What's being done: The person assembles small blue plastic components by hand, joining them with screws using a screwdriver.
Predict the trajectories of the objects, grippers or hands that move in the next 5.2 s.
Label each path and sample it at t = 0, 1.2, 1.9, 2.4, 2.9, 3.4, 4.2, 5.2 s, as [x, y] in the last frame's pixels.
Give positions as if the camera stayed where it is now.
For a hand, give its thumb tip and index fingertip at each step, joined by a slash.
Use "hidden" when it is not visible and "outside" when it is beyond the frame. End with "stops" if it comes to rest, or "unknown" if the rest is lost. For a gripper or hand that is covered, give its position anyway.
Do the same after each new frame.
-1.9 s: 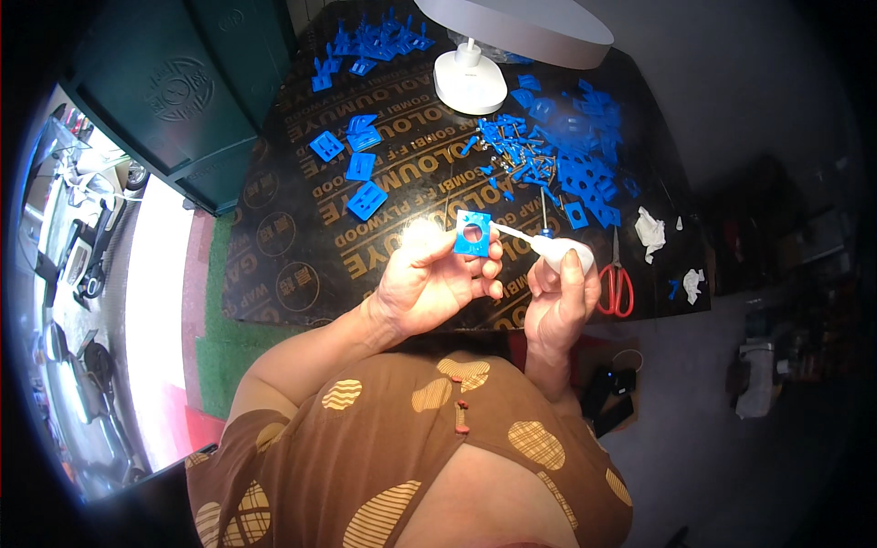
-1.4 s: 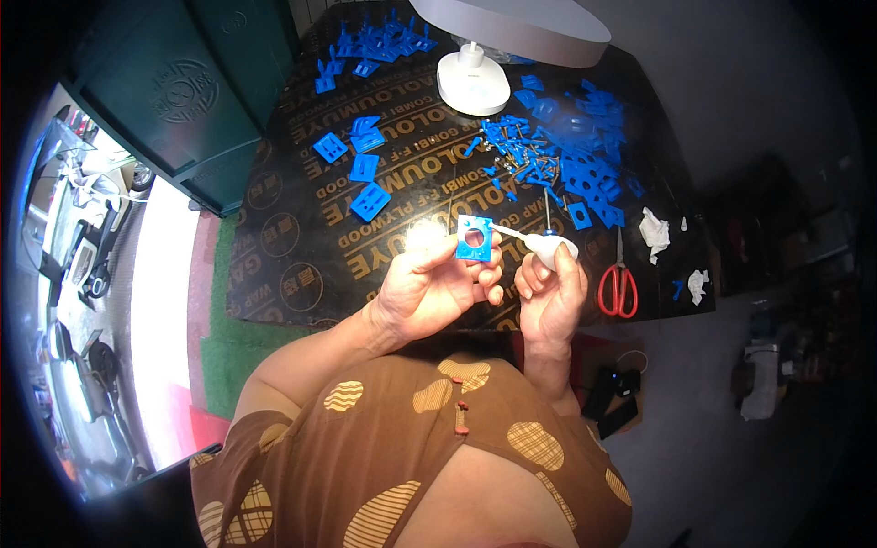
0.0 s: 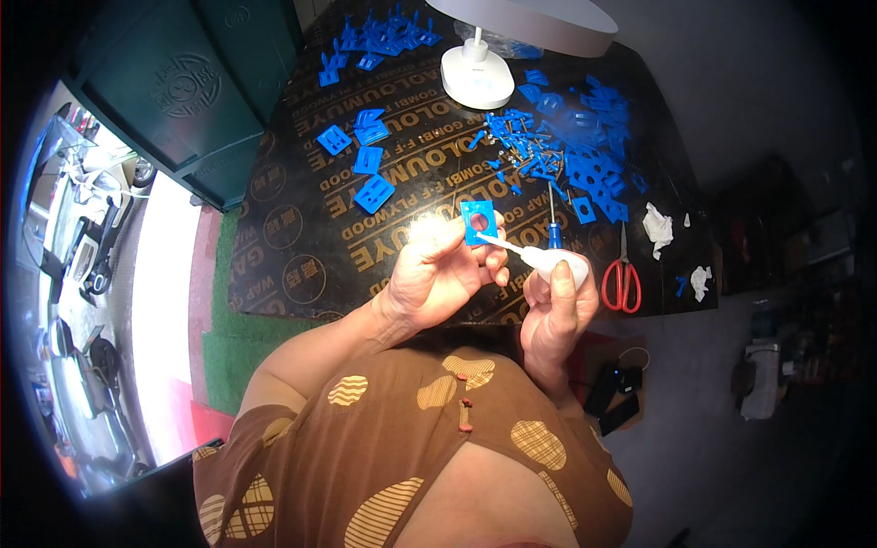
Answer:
blue plastic plate with round hole: [478, 222] [411, 232] [387, 231] [370, 238] [343, 247] [349, 237] [388, 231] [393, 230]
white squeeze glue bottle: [552, 264] [640, 265] [644, 250] stops
blue plastic slotted base plate: [374, 193] [374, 193] [374, 193] [374, 193] [374, 193] [434, 276] [481, 332] [429, 379]
left hand: [453, 222]/[488, 220] [392, 236]/[424, 222] [365, 235]/[403, 220] [347, 246]/[386, 227] [320, 255]/[359, 234] [323, 247]/[367, 227] [364, 235]/[408, 221] [370, 232]/[412, 221]
right hand: [563, 266]/[552, 261] [632, 269]/[638, 257] [634, 256]/[644, 252] [573, 247]/[571, 236] [397, 203]/[373, 172] [445, 297]/[426, 263] [477, 363]/[478, 346] [425, 378]/[425, 365]

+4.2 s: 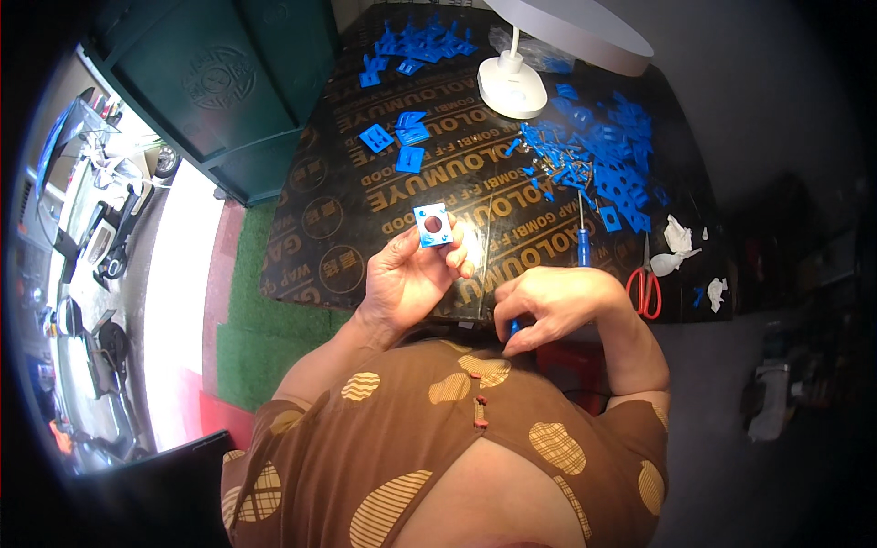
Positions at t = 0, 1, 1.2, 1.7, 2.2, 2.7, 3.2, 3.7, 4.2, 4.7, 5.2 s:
blue plastic plate with round hole: [433, 225] [438, 224] [441, 224] [452, 223] [498, 236] [518, 258] [518, 264] [524, 268] [521, 272] stops
blue plastic slotted base plate: [515, 327] [463, 371] [464, 370] [498, 288] [514, 250] [534, 258] [536, 264] [542, 268] [539, 273] stops
left hand: [411, 226]/[452, 217] [417, 224]/[456, 217] [419, 224]/[459, 216] [429, 226]/[468, 218] [490, 259]/[498, 224] [504, 282]/[521, 239] [504, 288]/[524, 242] [505, 293]/[525, 247] [506, 298]/[526, 254] stops
right hand: [509, 357]/[509, 342] [458, 370]/[457, 359] [465, 369]/[463, 359] [503, 297]/[500, 282] [517, 266]/[509, 240] [530, 279]/[525, 243] [528, 284]/[520, 253] unknown

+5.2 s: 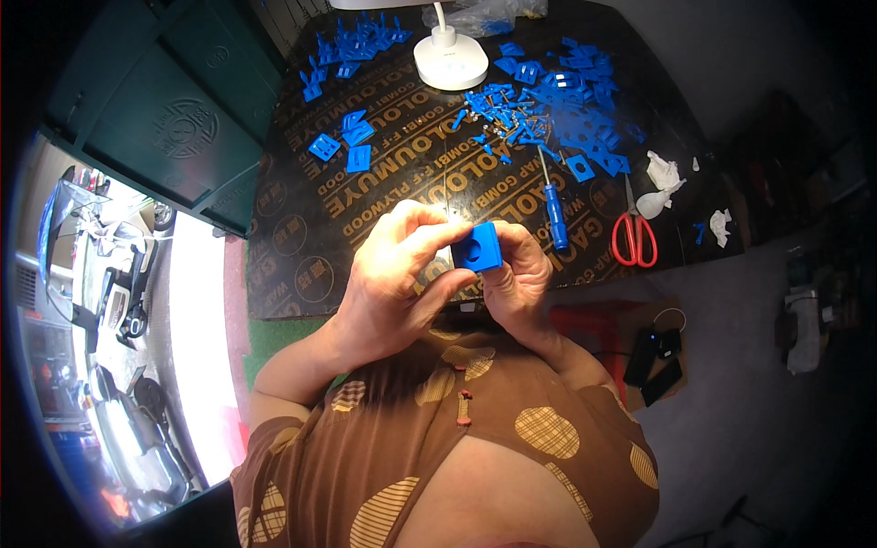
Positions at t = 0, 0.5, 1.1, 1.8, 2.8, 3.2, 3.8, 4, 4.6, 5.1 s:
blue plastic plate with round hole: [474, 249] [475, 250] [489, 234] [496, 201] [492, 206] stops
blue plastic slotted base plate: [484, 247] [485, 247] [491, 237] [494, 205] [492, 210] stops
left hand: [461, 282]/[467, 229] [463, 282]/[468, 229] [467, 285]/[461, 192] [431, 208]/[441, 192] [479, 246]/[469, 196] [472, 244]/[466, 207] [467, 242]/[465, 209] [465, 243]/[464, 209] [465, 243]/[464, 209] [473, 241]/[463, 196]
right hand: [493, 268]/[477, 232] [490, 269]/[482, 233] [510, 251]/[483, 226] [517, 218]/[488, 204] [508, 223]/[484, 210] [502, 226]/[482, 213] stops

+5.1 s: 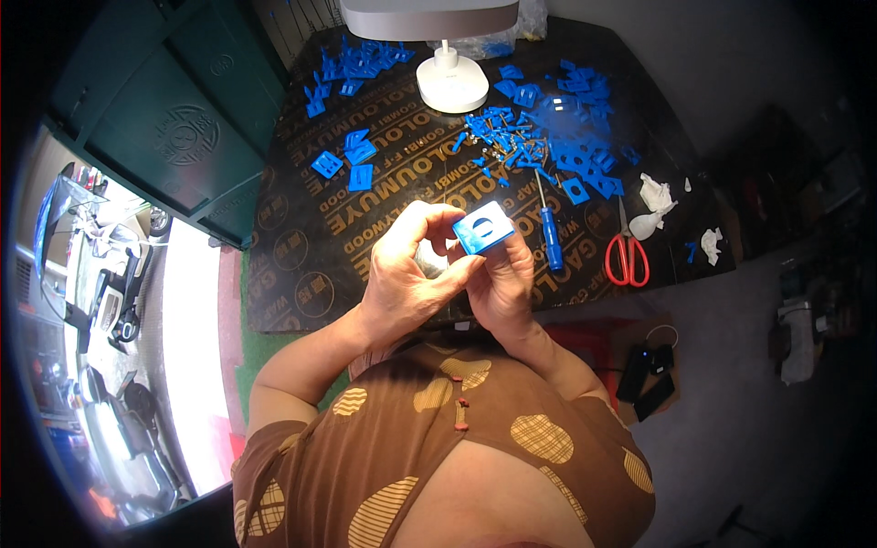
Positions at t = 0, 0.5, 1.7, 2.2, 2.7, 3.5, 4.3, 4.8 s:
blue plastic plate with round hole: [482, 227] [461, 193] [460, 180] [460, 182] [460, 185] [452, 187] stops
blue plastic slotted base plate: [484, 230] [461, 196] [460, 183] [461, 185] [461, 187] [453, 190] stops
left hand: [469, 261]/[461, 218] [447, 216]/[445, 176] [439, 192]/[447, 161] [439, 196]/[448, 163] [439, 194]/[447, 168] [435, 189]/[446, 170] [417, 176]/[444, 175] [435, 186]/[444, 177]
right hand: [495, 243]/[475, 228] [508, 186]/[475, 182] [474, 161]/[467, 172] [470, 168]/[466, 176] [467, 172]/[466, 180] [464, 169]/[459, 188] [460, 169]/[460, 192] [456, 171]/[456, 193]

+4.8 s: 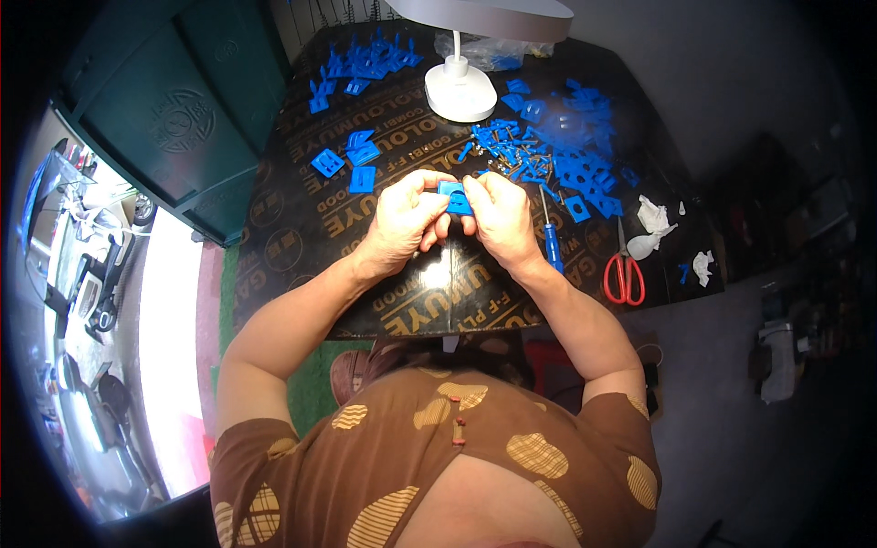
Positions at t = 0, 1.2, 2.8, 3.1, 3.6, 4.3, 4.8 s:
left hand: [445, 194]/[454, 186] [444, 193]/[447, 198] [434, 198]/[440, 170] [431, 199]/[440, 169] [444, 193]/[459, 181] stops

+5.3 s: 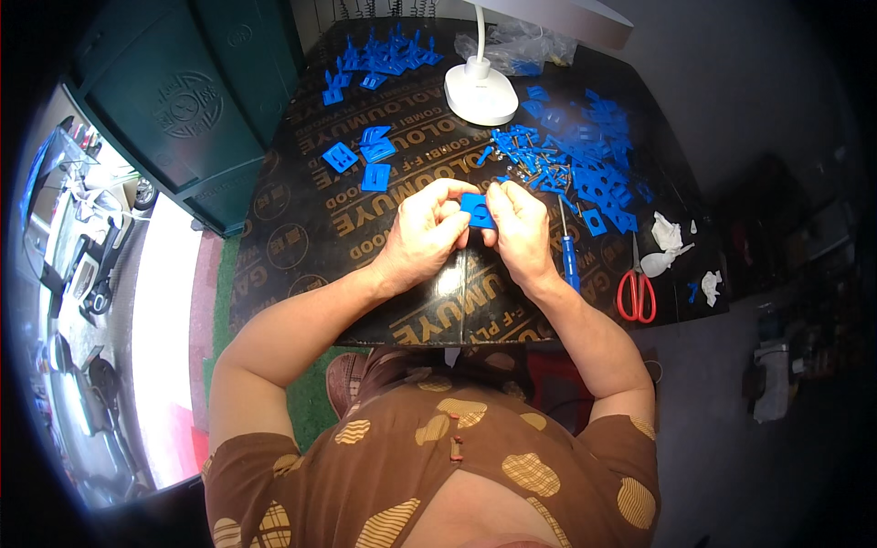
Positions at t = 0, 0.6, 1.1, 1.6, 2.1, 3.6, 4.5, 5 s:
left hand: [467, 214]/[476, 193] [458, 201]/[467, 189] [459, 194]/[472, 190] [462, 200]/[472, 196] [465, 205]/[473, 200] [464, 208]/[473, 201] [449, 188]/[471, 191] [460, 199]/[473, 187]
right hand: [488, 187]/[486, 213] [500, 183]/[487, 208] [489, 189]/[484, 210] [485, 195]/[477, 211] [484, 190]/[478, 215] [486, 187]/[480, 216] [487, 189]/[481, 214] [508, 178]/[489, 204]

